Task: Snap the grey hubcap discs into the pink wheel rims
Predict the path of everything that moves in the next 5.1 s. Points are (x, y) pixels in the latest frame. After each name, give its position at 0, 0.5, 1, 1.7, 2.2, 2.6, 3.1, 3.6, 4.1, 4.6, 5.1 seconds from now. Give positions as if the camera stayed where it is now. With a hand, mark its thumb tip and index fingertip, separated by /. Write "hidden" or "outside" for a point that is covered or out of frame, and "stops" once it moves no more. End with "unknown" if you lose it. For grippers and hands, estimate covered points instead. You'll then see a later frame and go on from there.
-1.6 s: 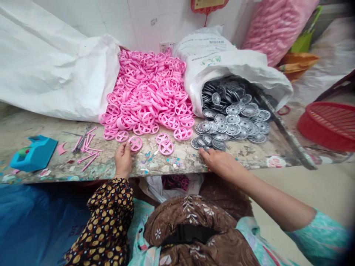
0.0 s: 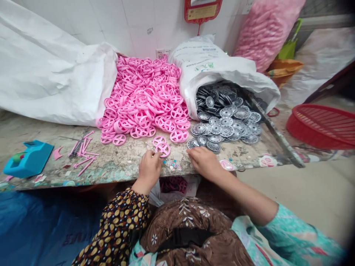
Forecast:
pink wheel rim: (163, 150) (162, 155) (165, 158) stops
grey hubcap disc: (192, 144) (192, 144) (192, 144) (192, 144) (192, 144) (192, 144) (192, 144) (192, 144) (192, 144) (186, 141) (166, 161)
right hand: (192, 158)/(186, 153) (194, 145)/(191, 144) (189, 149)/(188, 146) (180, 164)/(175, 159) (177, 169)/(171, 157) (181, 164)/(171, 154) (178, 162)/(169, 152) (177, 162)/(169, 153) (182, 177)/(174, 162) (185, 143)/(185, 138) (169, 157)/(172, 154)

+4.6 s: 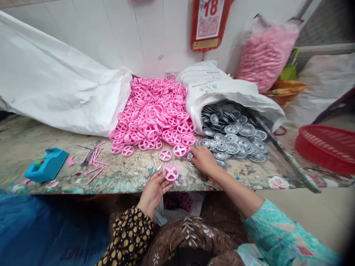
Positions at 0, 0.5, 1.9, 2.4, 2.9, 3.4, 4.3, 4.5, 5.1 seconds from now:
grey hubcap disc: (191, 156) (172, 175) hidden hidden hidden hidden hidden hidden hidden
pink wheel rim: (165, 155) (165, 155) (166, 155) (166, 161) (171, 167) (176, 179) hidden hidden hidden
grey hubcap disc: hidden (195, 156) (193, 157) (183, 162) (172, 169) (177, 182) hidden hidden hidden
pink wheel rim: (180, 150) (180, 150) (180, 150) (180, 150) (180, 150) (180, 150) (180, 150) (178, 151) (173, 169)
grey hubcap disc: hidden (220, 164) (220, 164) (220, 164) (220, 164) (220, 164) (220, 164) (220, 164) (210, 163)
left hand: (166, 172)/(165, 172) (169, 174)/(167, 171) (167, 156)/(161, 148) (167, 164)/(162, 158) (173, 170)/(171, 165) (176, 177)/(176, 174) (174, 186)/(173, 182) (174, 176)/(173, 173) (169, 169)/(168, 167)
right hand: (191, 157)/(191, 152) (174, 172)/(177, 169) (193, 161)/(194, 160) (185, 159)/(185, 158) (175, 167)/(176, 161) (177, 177)/(177, 173) (183, 164)/(179, 160) (179, 160)/(177, 158) (206, 170)/(209, 161)

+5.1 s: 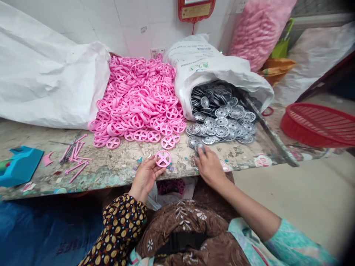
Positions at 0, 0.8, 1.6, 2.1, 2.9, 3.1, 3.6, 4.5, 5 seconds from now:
pink wheel rim: (163, 158) (167, 164) (166, 163) (166, 183) hidden hidden hidden hidden hidden
grey hubcap disc: (200, 149) (168, 161) (167, 163) (166, 187) hidden hidden hidden hidden hidden
pink wheel rim: (168, 143) (168, 143) (168, 143) (168, 143) (157, 164) (158, 164) (160, 163) (160, 168) (167, 189)
grey hubcap disc: (195, 143) (195, 143) (195, 143) (195, 143) (195, 143) (181, 148) (171, 153) (160, 173) (168, 193)
left hand: (158, 159)/(157, 157) (164, 162)/(162, 160) (168, 169)/(166, 161) (166, 181)/(168, 178) (155, 165)/(154, 163) (155, 165)/(154, 162) (160, 172)/(160, 164) (161, 174)/(158, 167) (162, 180)/(160, 173)
right hand: (196, 156)/(199, 147) (172, 156)/(170, 154) (171, 161)/(170, 162) (168, 181)/(164, 179) (168, 166)/(165, 162) (182, 153)/(182, 150) (174, 148)/(173, 145) (163, 170)/(162, 167) (169, 189)/(167, 187)

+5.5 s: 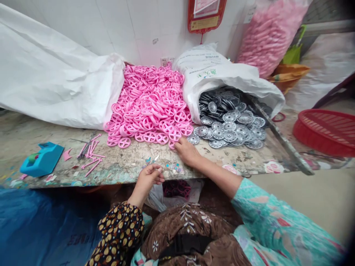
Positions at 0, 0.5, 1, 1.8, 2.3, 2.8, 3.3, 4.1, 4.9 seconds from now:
pink wheel rim: (174, 143) (167, 163) (173, 162) (167, 171) (170, 170) (174, 190) hidden hidden hidden
grey hubcap disc: hidden hidden (175, 159) (168, 171) (170, 174) (174, 191) hidden hidden hidden
pink wheel rim: (175, 135) (175, 135) (175, 135) (175, 135) (175, 135) (175, 135) (160, 161) (166, 165) (169, 168)
grey hubcap disc: (194, 139) (194, 139) (194, 139) (194, 139) (194, 139) (194, 139) (194, 139) (169, 165) (173, 166)
left hand: (163, 168)/(160, 167) (168, 163)/(165, 163) (170, 163)/(170, 161) (168, 170)/(165, 166) (170, 173)/(169, 169) (168, 179)/(167, 175) (164, 172)/(163, 164) (165, 166)/(165, 165) (170, 170)/(166, 169)
right hand: (175, 149)/(173, 151) (190, 142)/(190, 136) (180, 154)/(183, 154) (171, 173)/(167, 165) (174, 173)/(169, 168) (175, 180)/(170, 173) (168, 159)/(167, 161) (175, 175)/(168, 173) (172, 172)/(170, 159)

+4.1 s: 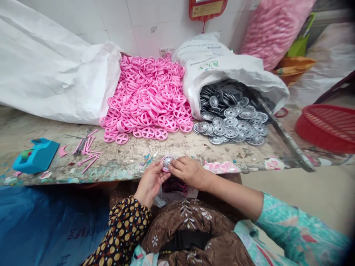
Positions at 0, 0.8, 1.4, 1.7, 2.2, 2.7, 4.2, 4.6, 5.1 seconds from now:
pink wheel rim: (166, 164) (169, 166) (168, 168) (172, 168) (173, 174) (174, 174) hidden hidden hidden
grey hubcap disc: (168, 163) (173, 164) (169, 165) (173, 168) (172, 172) (175, 176) hidden hidden hidden
grey hubcap disc: hidden hidden hidden hidden hidden (200, 129) (197, 125) (186, 130) (169, 152)
left hand: (164, 163)/(164, 162) (169, 167)/(165, 166) (165, 165)/(163, 166) (170, 167)/(168, 165) (180, 178)/(172, 171) (176, 175)/(174, 170) (168, 150)/(165, 150) (165, 146)/(165, 145) (171, 153)/(169, 150)
right hand: (174, 173)/(168, 170) (172, 169)/(170, 155) (178, 175)/(169, 174) (177, 165)/(174, 157) (175, 171)/(171, 166) (175, 171)/(171, 167) (194, 128)/(195, 127) (186, 129)/(184, 127) (171, 150)/(170, 148)

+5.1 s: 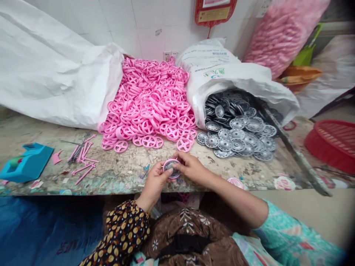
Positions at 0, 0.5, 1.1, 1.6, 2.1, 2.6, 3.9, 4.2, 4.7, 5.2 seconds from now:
pink wheel rim: (171, 168) (172, 187) hidden hidden hidden hidden hidden hidden hidden hidden
grey hubcap disc: (172, 169) (173, 193) hidden hidden hidden hidden hidden hidden hidden hidden
pink wheel rim: (184, 145) (184, 145) (178, 149) (173, 165) (174, 170) (173, 181) hidden hidden hidden hidden
grey hubcap disc: hidden (213, 141) (213, 141) (211, 141) (175, 171) (173, 184) hidden hidden hidden hidden
pink wheel rim: hidden hidden hidden (150, 141) (150, 141) (150, 141) (172, 170) (174, 173) (176, 208) hidden
left hand: (174, 169)/(172, 164) (172, 187)/(173, 187) (170, 174)/(168, 170) (168, 166)/(167, 163) (170, 169)/(168, 166) (171, 175)/(167, 170) (171, 170)/(168, 165) (174, 172)/(168, 169) (158, 154)/(159, 148) (158, 153)/(158, 154)
right hand: (173, 164)/(173, 161) (174, 187)/(174, 186) (181, 157)/(177, 157) (210, 141)/(209, 136) (177, 166)/(177, 160) (174, 180)/(172, 178) (176, 169)/(174, 163) (176, 172)/(173, 167) (183, 181)/(176, 173) (200, 158)/(198, 152)

